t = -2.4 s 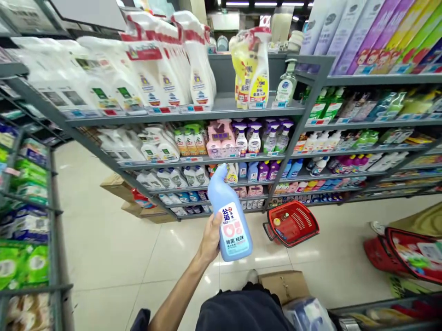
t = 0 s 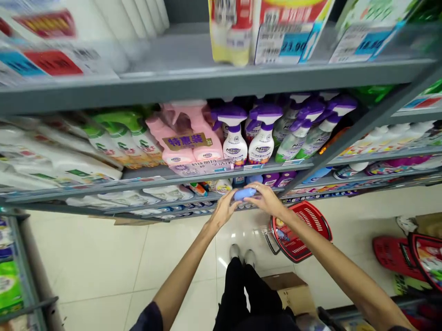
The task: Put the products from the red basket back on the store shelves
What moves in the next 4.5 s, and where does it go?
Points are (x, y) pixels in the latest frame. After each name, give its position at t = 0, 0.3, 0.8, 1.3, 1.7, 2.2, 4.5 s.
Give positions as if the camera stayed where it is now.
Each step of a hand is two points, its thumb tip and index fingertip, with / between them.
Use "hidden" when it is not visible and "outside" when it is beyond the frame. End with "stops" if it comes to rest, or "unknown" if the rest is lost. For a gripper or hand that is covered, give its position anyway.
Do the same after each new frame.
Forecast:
blue angled-neck toilet cleaner bottle: (244, 194) (243, 183) stops
left hand: (242, 199)/(242, 190) (240, 186)/(240, 180) (240, 182)/(235, 176) stops
right hand: (243, 198)/(243, 188) (243, 186)/(244, 176) (241, 179)/(243, 177) (241, 177)/(242, 174) (252, 188)/(252, 182) (257, 192)/(257, 189) unknown

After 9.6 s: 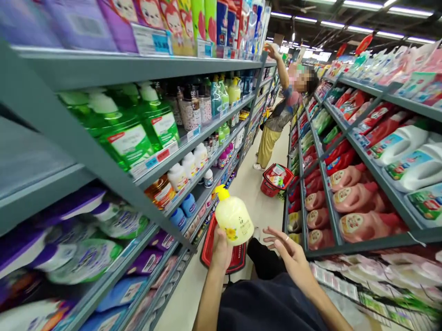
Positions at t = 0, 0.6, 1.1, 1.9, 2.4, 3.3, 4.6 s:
yellow pump soap bottle: (233, 219) (279, 152) (274, 112) (259, 83) (253, 82) (236, 87) (230, 93)
left hand: (219, 228)/(229, 209) (284, 154)/(266, 153) (277, 120)/(266, 108) (266, 85)/(253, 80) (260, 85)/(246, 75) (241, 89)/(232, 80) (240, 101)/(235, 102)
right hand: (276, 238)/(268, 227) (288, 145)/(282, 137) (279, 102)/(277, 102) (264, 65)/(261, 67) (261, 77)/(255, 67) (241, 85)/(236, 76) (244, 97)/(242, 98)

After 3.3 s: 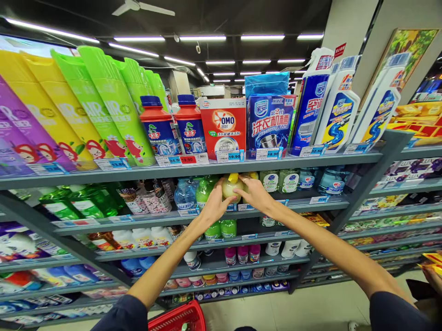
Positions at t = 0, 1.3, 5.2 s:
clear green pump soap bottle: (185, 327) (185, 327) outside
left hand: (235, 195)/(227, 179) (241, 207)/(239, 203) outside
right hand: (233, 190)/(234, 176) (258, 205)/(258, 204) outside

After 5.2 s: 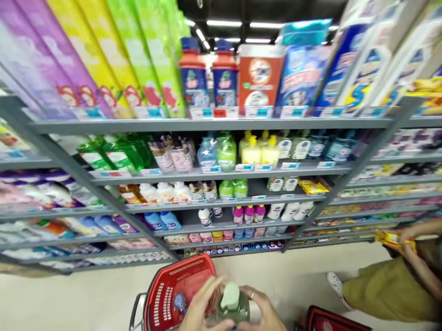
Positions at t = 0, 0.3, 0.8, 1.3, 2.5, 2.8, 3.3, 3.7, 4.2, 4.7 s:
clear green pump soap bottle: (231, 308) (292, 289) (275, 266) (243, 278) (334, 148) (325, 147) (311, 152) stops
left hand: (230, 317)/(226, 278) (277, 298)/(263, 261) (280, 279)/(271, 248) (236, 282)/(245, 258) (339, 158)/(330, 146) (326, 155)/(320, 143) (313, 157)/(307, 150) (310, 156)/(304, 156) (308, 156)/(302, 153) (285, 164)/(282, 166)
right hand: (238, 329)/(236, 289) (304, 275)/(285, 259) (297, 242)/(274, 224) (262, 263)/(254, 245) (354, 153)/(347, 136) (340, 155)/(339, 136) (322, 153)/(320, 141) (319, 156)/(318, 141) (324, 157)/(325, 141) (303, 164)/(298, 164)

